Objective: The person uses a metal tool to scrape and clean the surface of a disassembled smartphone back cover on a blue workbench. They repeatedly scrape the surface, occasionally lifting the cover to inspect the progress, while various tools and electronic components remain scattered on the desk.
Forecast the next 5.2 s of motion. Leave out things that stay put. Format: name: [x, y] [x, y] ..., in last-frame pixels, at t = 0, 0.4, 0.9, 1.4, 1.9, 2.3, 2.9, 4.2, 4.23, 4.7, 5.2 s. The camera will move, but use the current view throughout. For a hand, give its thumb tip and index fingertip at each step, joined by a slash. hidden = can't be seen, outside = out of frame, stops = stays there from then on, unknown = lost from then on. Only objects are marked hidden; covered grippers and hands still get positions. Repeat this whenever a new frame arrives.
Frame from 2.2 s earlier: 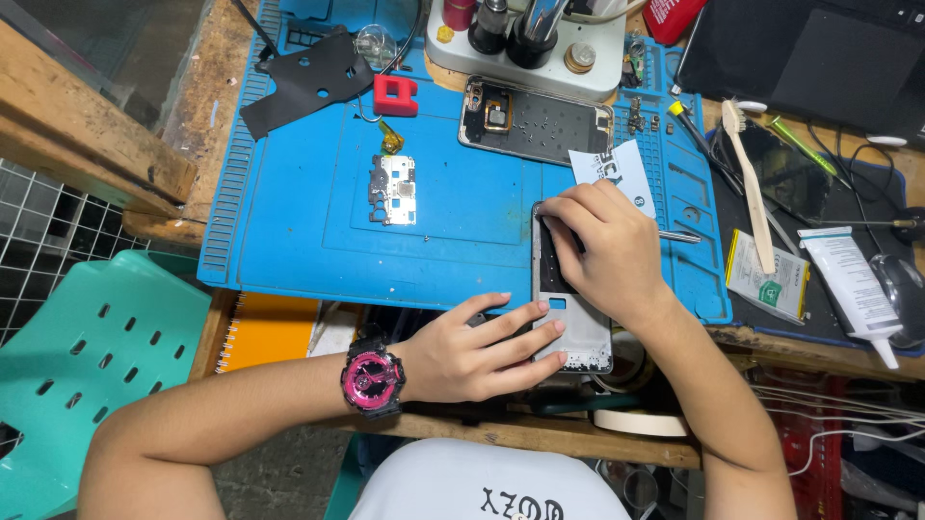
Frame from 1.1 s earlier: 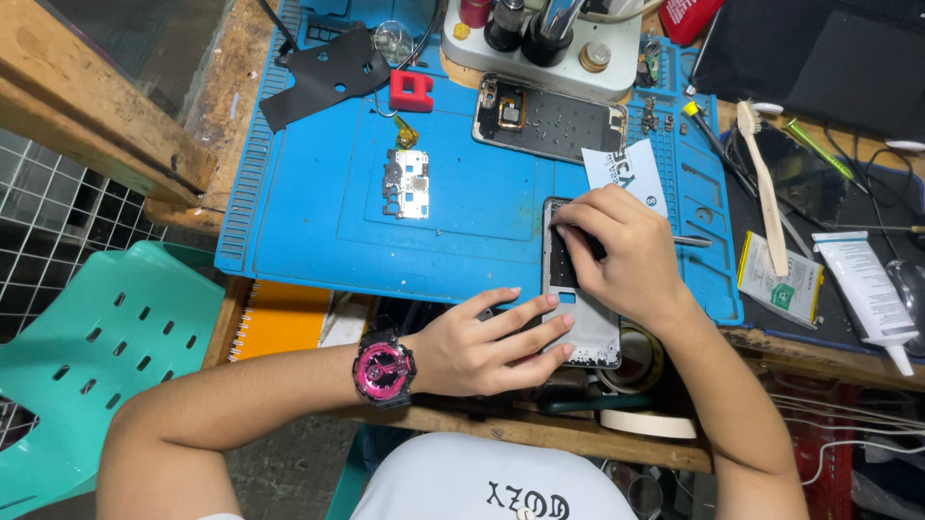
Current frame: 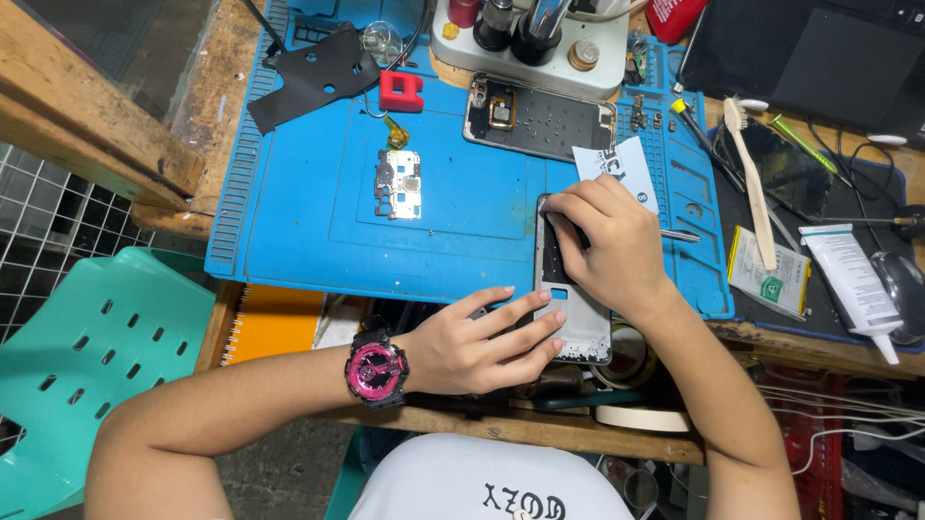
silver metal utility knife: [622, 224] [626, 234] [622, 237] [623, 234] [623, 239] [624, 267] [620, 235] [623, 239] [623, 239] [623, 236] [626, 268]
left hand: [536, 357]/[549, 340] [535, 352]/[547, 342] [534, 358]/[544, 342] [529, 351]/[558, 337] [530, 350]/[559, 341] [525, 351]/[551, 339] [530, 358]/[547, 335] [524, 350]/[542, 334] [524, 349]/[542, 334] [515, 337]/[541, 332] [517, 337]/[537, 331]
right hand: [555, 215]/[549, 206] [552, 235]/[546, 227] [553, 238]/[549, 231] [555, 227]/[552, 220] [554, 235]/[546, 226] [554, 270]/[549, 261] [555, 224]/[553, 216] [553, 223]/[555, 212] [553, 222]/[554, 211] [553, 226]/[550, 215] [550, 263]/[543, 251]

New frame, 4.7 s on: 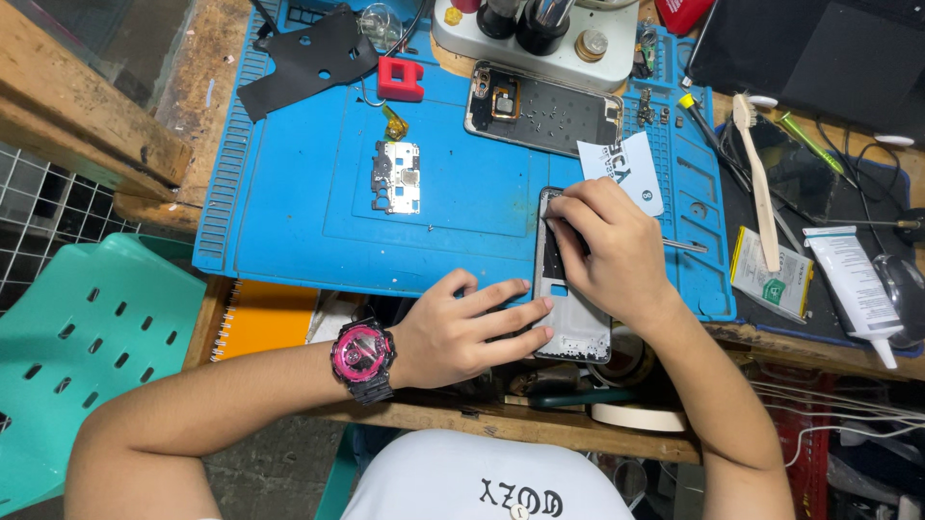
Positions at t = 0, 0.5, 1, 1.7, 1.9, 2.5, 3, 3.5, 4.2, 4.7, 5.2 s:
silver metal utility knife: [627, 234] [630, 266] [626, 252] [626, 252] [626, 252] [630, 277] [624, 258] [622, 257] [625, 266] [625, 257] [625, 258]
right hand: [557, 223]/[554, 211] [553, 260]/[546, 248] [555, 244]/[554, 234] [556, 239]/[553, 229] [556, 240]/[553, 229] [554, 271]/[545, 260] [555, 246]/[553, 234] [552, 244]/[551, 233] [554, 254]/[544, 244] [556, 248]/[554, 238] [552, 250]/[551, 240]

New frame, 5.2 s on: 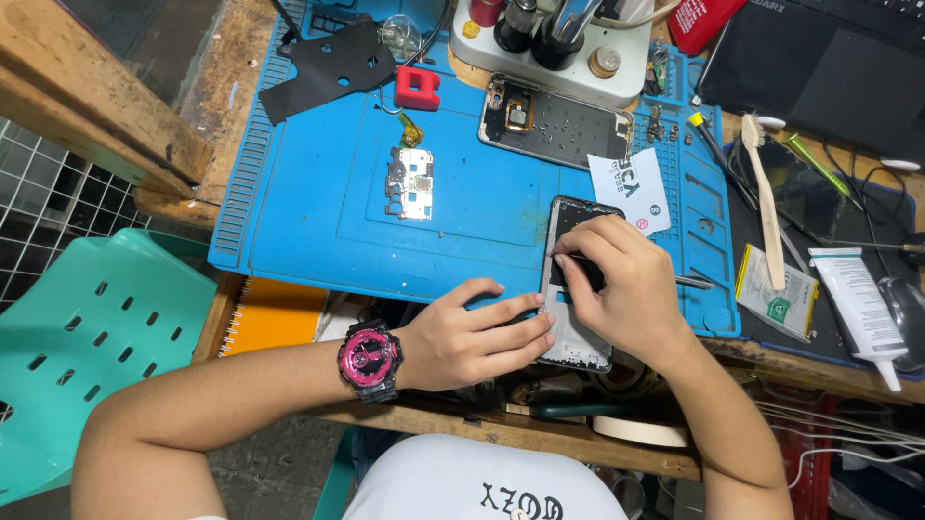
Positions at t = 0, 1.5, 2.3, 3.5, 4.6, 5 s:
silver metal utility knife: [636, 270] [634, 275] [640, 308] [636, 253] [615, 320] [640, 304]
left hand: [522, 347]/[547, 335] [522, 345]/[544, 333] [520, 343]/[546, 329] [520, 344]/[546, 330] [531, 354]/[526, 305] [519, 335]/[513, 327]
right hand: [563, 260]/[563, 250] [563, 256]/[562, 248] [562, 289]/[552, 277] [566, 240]/[566, 231] [546, 322]/[547, 310] [571, 296]/[571, 286]

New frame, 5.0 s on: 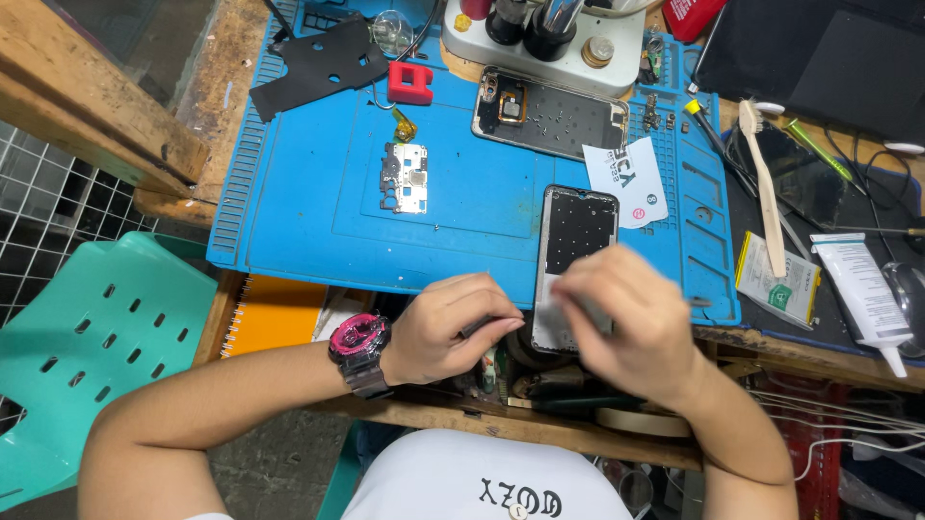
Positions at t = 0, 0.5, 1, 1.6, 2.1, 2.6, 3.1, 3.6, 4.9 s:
silver metal utility knife: [636, 293] [630, 235] [629, 235] [630, 237] [631, 280] [633, 285] [616, 228] [628, 219] [628, 219]
white B-7000 glue tube: [860, 290] [860, 290] [860, 290] [860, 290] [860, 290] [860, 290] [860, 290] [860, 290] outside
left hand: [515, 327]/[509, 319] [527, 346]/[551, 326] [530, 347]/[551, 326] [523, 341]/[550, 325] [515, 340]/[550, 324] [515, 340]/[549, 323] [527, 344]/[542, 302] [529, 345]/[545, 300] [530, 342]/[541, 311]
right hand: [566, 287]/[566, 276] [562, 223]/[560, 213] [561, 219]/[558, 211] [558, 228]/[555, 220] [551, 275]/[548, 268] [551, 282]/[550, 275] [630, 250]/[637, 219] [916, 271]/outside outside

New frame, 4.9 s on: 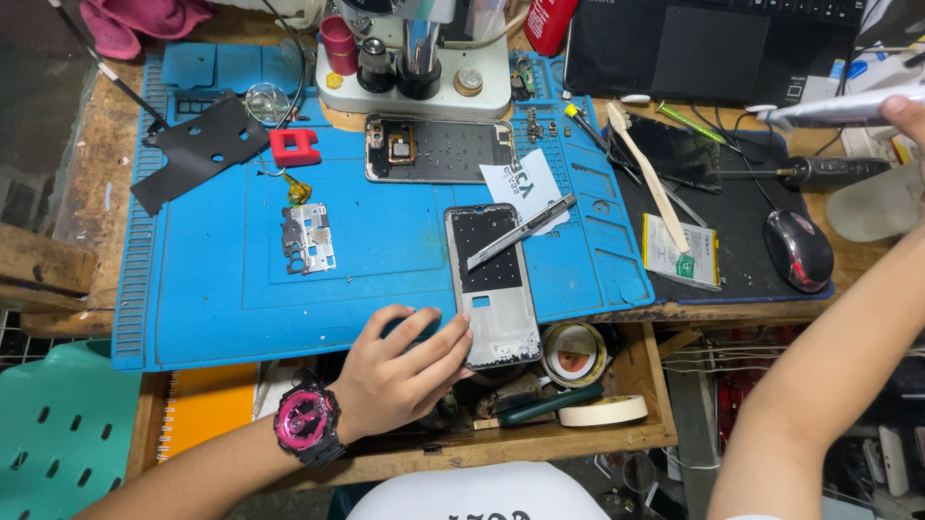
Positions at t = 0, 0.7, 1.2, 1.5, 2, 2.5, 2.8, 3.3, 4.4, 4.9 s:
silver metal utility knife: [522, 231] [522, 231] [522, 231] [522, 231] [522, 231] [522, 231] [522, 231] [522, 231] [565, 233] [605, 238]
white B-7000 glue tube: [846, 110] [772, 135] stops
left hand: [464, 365]/[465, 333] [462, 363]/[464, 331] [464, 367]/[465, 333] [465, 368]/[464, 336] [463, 366]/[462, 340] [463, 368]/[462, 338] [464, 366]/[466, 341] [468, 376]/[474, 346] [457, 378]/[483, 351] [450, 383]/[482, 351]
right hand: [874, 106]/[871, 101] [826, 141]/[847, 132] [763, 261]/[793, 234] [773, 255]/[787, 231] [775, 255]/[785, 228] [773, 256]/[783, 231] [774, 252]/[794, 229] [670, 193]/[666, 169] [543, 225]/[532, 208] [771, 228]/[790, 204]

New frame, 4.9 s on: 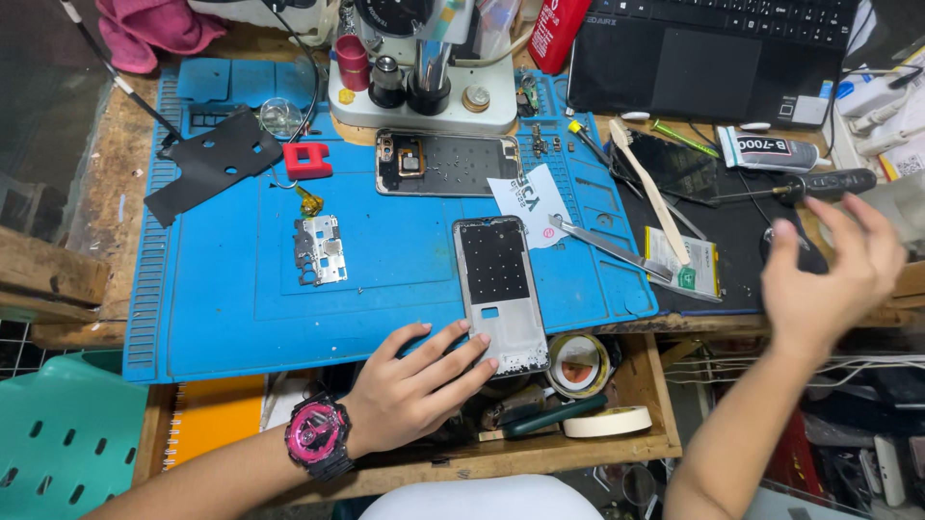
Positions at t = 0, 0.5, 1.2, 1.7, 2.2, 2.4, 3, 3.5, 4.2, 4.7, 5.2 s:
silver metal utility knife: [611, 248] [611, 248] [611, 248] [595, 251] [585, 245] [524, 273] [526, 252] [525, 250] [532, 292] [522, 278] [521, 278]
left hand: [459, 392]/[491, 361] [460, 390]/[492, 360] [462, 389]/[492, 361] [479, 400]/[475, 362] [472, 395]/[482, 373] [470, 392]/[478, 369] [475, 388]/[465, 370] [467, 383]/[467, 371] [458, 380]/[460, 371] [478, 391]/[456, 373] [476, 387]/[454, 375]
right hand: [775, 241]/[793, 217] [773, 264]/[797, 245] [778, 255]/[812, 233] [580, 252]/[585, 228] [547, 232]/[556, 226] [493, 265]/[492, 254] [484, 253]/[463, 237] [478, 251]/[463, 241] [493, 305]/[463, 290] [476, 280]/[463, 271] [473, 280]/[460, 271]

